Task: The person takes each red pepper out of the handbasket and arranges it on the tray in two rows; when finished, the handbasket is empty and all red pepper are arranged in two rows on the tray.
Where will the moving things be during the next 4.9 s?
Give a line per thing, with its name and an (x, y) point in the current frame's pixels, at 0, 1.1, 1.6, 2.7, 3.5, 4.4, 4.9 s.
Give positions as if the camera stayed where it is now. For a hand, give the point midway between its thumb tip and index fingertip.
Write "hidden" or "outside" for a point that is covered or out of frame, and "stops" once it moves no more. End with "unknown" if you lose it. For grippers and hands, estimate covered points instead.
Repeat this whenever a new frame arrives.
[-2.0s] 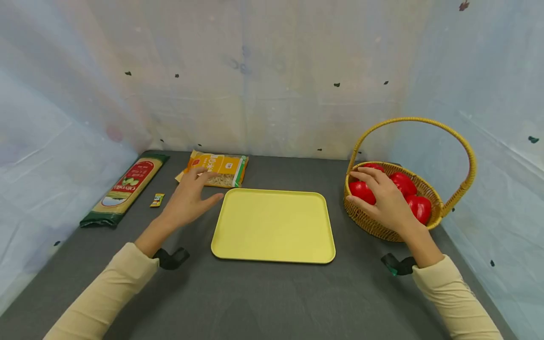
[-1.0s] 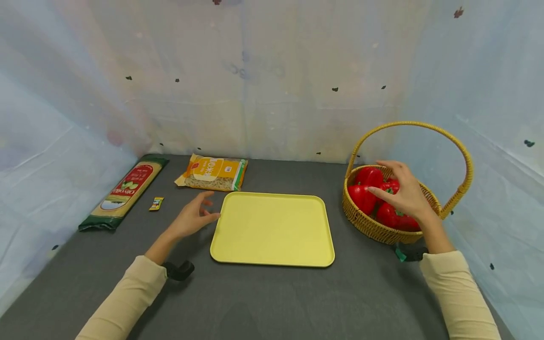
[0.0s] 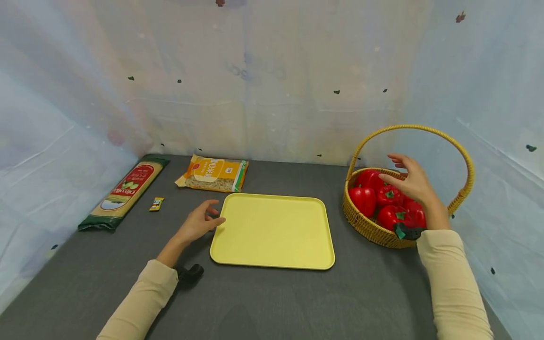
right hand: (382, 165) (381, 162) (378, 161) (367, 170) (365, 174) (369, 173) (375, 174)

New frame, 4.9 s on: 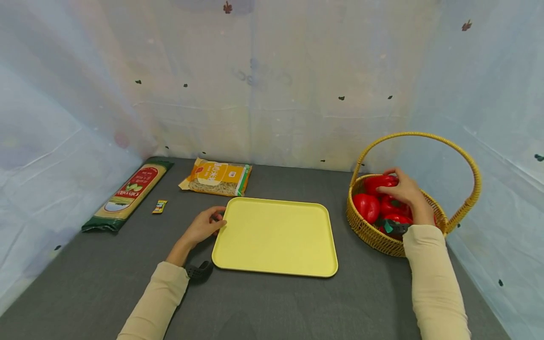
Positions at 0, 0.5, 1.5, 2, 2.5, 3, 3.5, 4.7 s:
red bell pepper: (381, 186) (389, 181) (382, 183) (355, 171) (327, 168) (298, 170) (278, 180) (255, 196)
right hand: (379, 181) (391, 177) (383, 183) (355, 172) (326, 170) (298, 172) (276, 182) (254, 198)

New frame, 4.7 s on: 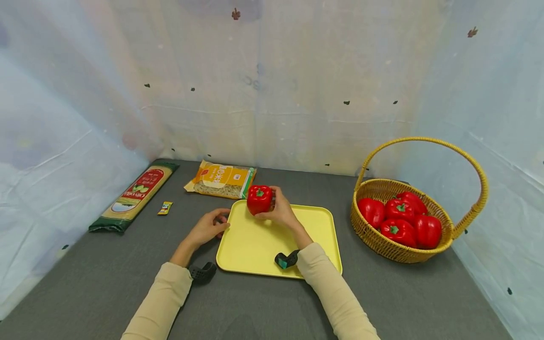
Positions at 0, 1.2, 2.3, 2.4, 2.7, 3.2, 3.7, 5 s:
right hand: (258, 201) (249, 198) (251, 198) (250, 198) (250, 198) (252, 198) (256, 196) (294, 186)

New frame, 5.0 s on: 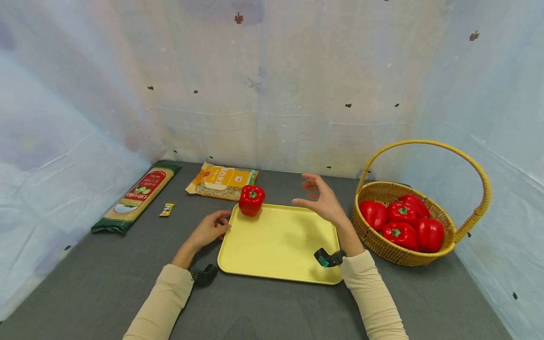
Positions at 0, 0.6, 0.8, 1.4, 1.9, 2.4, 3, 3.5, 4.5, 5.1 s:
right hand: (296, 188) (334, 185) (348, 182) (378, 177) (386, 176) (399, 176) (412, 181) (408, 190) (408, 197) (409, 197)

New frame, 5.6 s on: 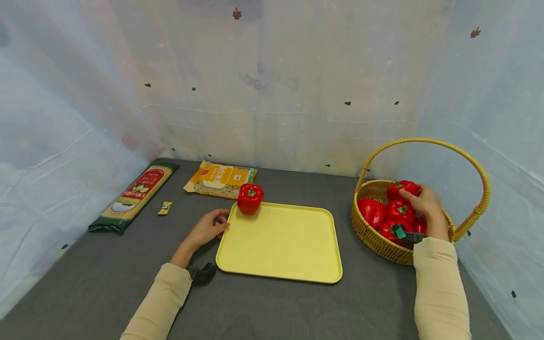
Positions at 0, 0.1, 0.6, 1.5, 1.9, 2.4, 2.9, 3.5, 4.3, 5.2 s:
red bell pepper: (404, 193) (403, 190) (405, 185) (391, 182) (367, 181) (332, 179) (313, 182) (296, 193) (288, 203) (287, 203)
right hand: (407, 188) (407, 185) (412, 176) (400, 178) (376, 178) (339, 176) (320, 178) (302, 188) (293, 199) (291, 200)

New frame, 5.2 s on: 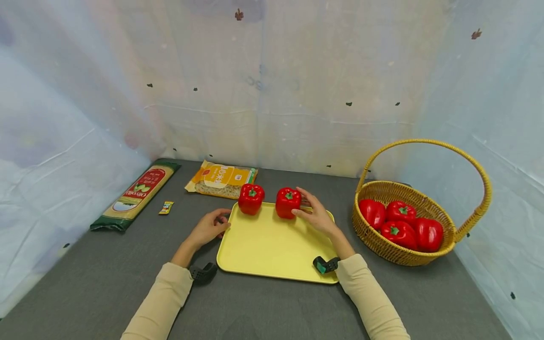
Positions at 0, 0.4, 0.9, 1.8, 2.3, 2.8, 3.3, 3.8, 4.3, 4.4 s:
right hand: (292, 201) (292, 200) (292, 201) (313, 192) (338, 195) (365, 192) (383, 185) (391, 184) (393, 191) (392, 195)

